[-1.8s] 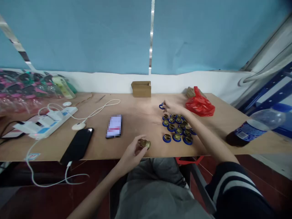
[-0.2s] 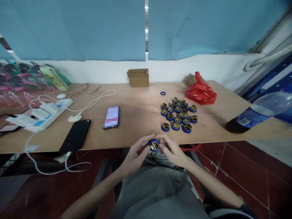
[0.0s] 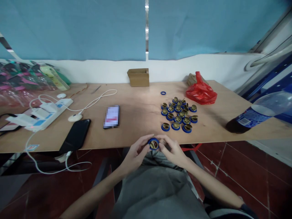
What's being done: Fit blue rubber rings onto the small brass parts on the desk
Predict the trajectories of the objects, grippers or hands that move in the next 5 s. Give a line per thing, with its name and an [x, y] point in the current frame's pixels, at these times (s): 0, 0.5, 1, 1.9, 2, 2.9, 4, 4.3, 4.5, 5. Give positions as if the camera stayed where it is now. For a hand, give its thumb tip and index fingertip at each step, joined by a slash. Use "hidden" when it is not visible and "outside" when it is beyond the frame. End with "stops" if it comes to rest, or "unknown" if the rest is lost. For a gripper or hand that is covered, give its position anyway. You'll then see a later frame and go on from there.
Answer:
small brass part: [154, 145] [155, 144] [153, 145] [153, 144] [153, 144] [151, 141] [147, 121] [149, 115] [150, 111] [146, 109]
blue rubber ring: [154, 144] [154, 144] [153, 144] [153, 142] [153, 142] [152, 143] [146, 121] [149, 115] [149, 111] [146, 109]
left hand: [151, 145]/[154, 136] [153, 147]/[155, 143] [152, 147]/[153, 143] [151, 141]/[151, 142] [151, 141]/[152, 142] [152, 146]/[153, 136] [145, 125]/[148, 119] [147, 119]/[151, 114] [148, 117]/[151, 112] [146, 116]/[145, 110]
right hand: [160, 144]/[154, 139] [159, 144]/[153, 140] [157, 146]/[152, 140] [157, 146]/[153, 137] [157, 147]/[153, 138] [156, 146]/[153, 142] [187, 109]/[186, 109] [188, 107]/[192, 109] [186, 107]/[191, 109] [188, 95]/[189, 97]

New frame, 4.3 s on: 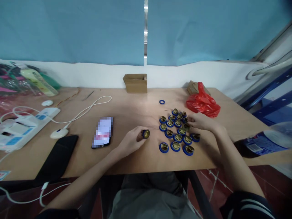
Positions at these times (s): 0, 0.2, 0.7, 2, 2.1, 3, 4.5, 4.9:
small brass part: [146, 134] [146, 132] [142, 131] [139, 128] [139, 127] [143, 118] stops
blue rubber ring: [146, 134] [146, 132] [142, 131] [140, 128] [140, 127] [144, 119] stops
blue rubber ring: [162, 102] [162, 102] [162, 102] [172, 98] [177, 97] hidden [153, 127] [151, 125]
small brass part: hidden [185, 126] [185, 126] [185, 126] [185, 126] [187, 127] [152, 133] [151, 131]
left hand: [144, 137]/[148, 132] [144, 134]/[148, 129] [142, 133]/[142, 126] [141, 129]/[143, 121] [141, 128]/[143, 121] [141, 123]/[144, 117] [147, 128]/[149, 126] [148, 127]/[147, 128]
right hand: [190, 122]/[193, 125] [187, 123]/[193, 125] [190, 109]/[190, 111] [171, 101]/[166, 101] [176, 99]/[171, 98] [187, 123]/[188, 123] [152, 122]/[153, 127] [154, 120]/[154, 122]

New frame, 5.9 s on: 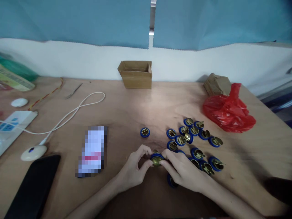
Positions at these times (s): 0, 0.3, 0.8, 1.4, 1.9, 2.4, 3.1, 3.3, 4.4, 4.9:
blue rubber ring: [156, 157] [157, 160] [157, 158] [158, 156] [159, 160] [158, 163] [160, 153] [160, 151] [161, 141] [161, 141]
small brass part: [156, 161] [156, 164] [156, 161] [156, 159] [159, 161] [158, 162] [161, 153] [161, 151] [161, 140] [161, 140]
left hand: [150, 159]/[150, 160] [151, 163]/[151, 162] [152, 161]/[150, 161] [154, 156]/[152, 158] [154, 159]/[155, 160] [154, 159]/[151, 160] [151, 157]/[157, 157] [149, 160]/[160, 159] [150, 159]/[162, 147] [150, 159]/[162, 146]
right hand: [161, 160]/[165, 165] [161, 164]/[165, 169] [162, 162]/[164, 167] [161, 163]/[173, 173] [164, 166]/[173, 174] [164, 156]/[165, 159] [169, 154]/[163, 153] [166, 157]/[159, 153] [196, 144]/[190, 137] [197, 141]/[189, 136]

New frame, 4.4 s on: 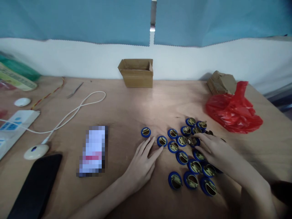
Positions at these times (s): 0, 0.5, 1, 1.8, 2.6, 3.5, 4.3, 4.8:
small brass part: [146, 131] [146, 131] [146, 131] [151, 142] [158, 162] [160, 162] [162, 157] [160, 155]
blue rubber ring: [146, 133] [146, 133] [146, 133] [152, 143] [158, 155] [159, 157] [163, 161] [160, 158]
left hand: [150, 159]/[163, 147] [151, 159]/[163, 147] [143, 143]/[147, 132] [151, 146]/[153, 139] [157, 165]/[159, 158] [158, 166]/[160, 152] [156, 165]/[160, 157] [155, 161]/[156, 154]
right hand: [198, 145]/[192, 137] [199, 142]/[191, 137] [193, 141]/[190, 135] [193, 142]/[189, 133] [166, 164]/[163, 158] [167, 160]/[164, 159] [168, 161]/[162, 159] [165, 164]/[160, 155]

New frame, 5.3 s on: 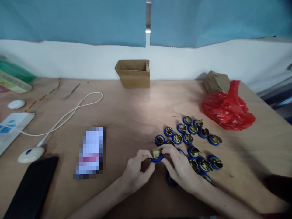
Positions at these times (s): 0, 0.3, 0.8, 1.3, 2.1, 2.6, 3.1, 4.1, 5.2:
small brass part: [156, 154] [153, 150] [159, 156] [169, 151] [162, 151] [154, 156] [150, 151] [123, 137] [122, 136]
blue rubber ring: [157, 159] [153, 158] [156, 166] [151, 152] [138, 124] stops
small brass part: [169, 131] [169, 131] [169, 131] [169, 131] [169, 131] [169, 131] [169, 131] [169, 131] [163, 138]
blue rubber ring: [169, 132] [169, 132] [169, 132] [169, 132] [169, 132] [169, 132] [169, 132] [169, 132] [163, 138]
left hand: [151, 159]/[151, 158] [146, 155]/[148, 154] [150, 161]/[154, 165] [145, 152]/[147, 149] [152, 157]/[155, 146] [154, 160]/[158, 149] [147, 144]/[157, 159] [126, 136]/[124, 135] [143, 149]/[144, 141]
right hand: [163, 156]/[159, 154] [161, 162]/[157, 155] [159, 164]/[156, 152] [173, 149]/[166, 145] [163, 156]/[162, 145] [158, 164]/[153, 151] [162, 163]/[153, 154] [175, 142]/[171, 134] [171, 160]/[166, 144]

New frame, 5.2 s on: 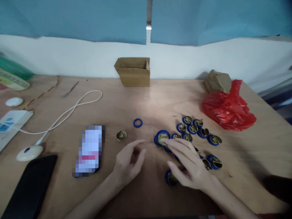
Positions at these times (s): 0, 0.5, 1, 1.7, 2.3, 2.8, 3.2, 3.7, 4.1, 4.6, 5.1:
small brass part: [163, 138] [153, 151] [155, 158] [155, 162] [157, 163] [158, 166] [157, 165] [156, 160] [156, 159] [158, 157] [165, 147]
blue rubber ring: [162, 137] [152, 149] [154, 154] [154, 157] [156, 158] [157, 161] [157, 163] [155, 162] [155, 161] [154, 159] [149, 149]
left hand: [142, 149]/[143, 141] [153, 156]/[155, 143] [156, 166]/[158, 150] [161, 173]/[160, 151] [163, 170]/[162, 151] [162, 171]/[162, 153] [160, 171]/[161, 156] [157, 167]/[159, 153] [151, 162]/[157, 148] [149, 158]/[156, 150] [149, 154]/[149, 141]
right hand: [171, 160]/[165, 144] [168, 168]/[160, 167] [161, 161]/[158, 152] [163, 162]/[157, 156] [166, 159]/[159, 155] [165, 161]/[160, 159] [164, 161]/[160, 165] [162, 162]/[159, 167] [169, 157]/[165, 150] [162, 157]/[165, 161] [170, 150]/[171, 155]

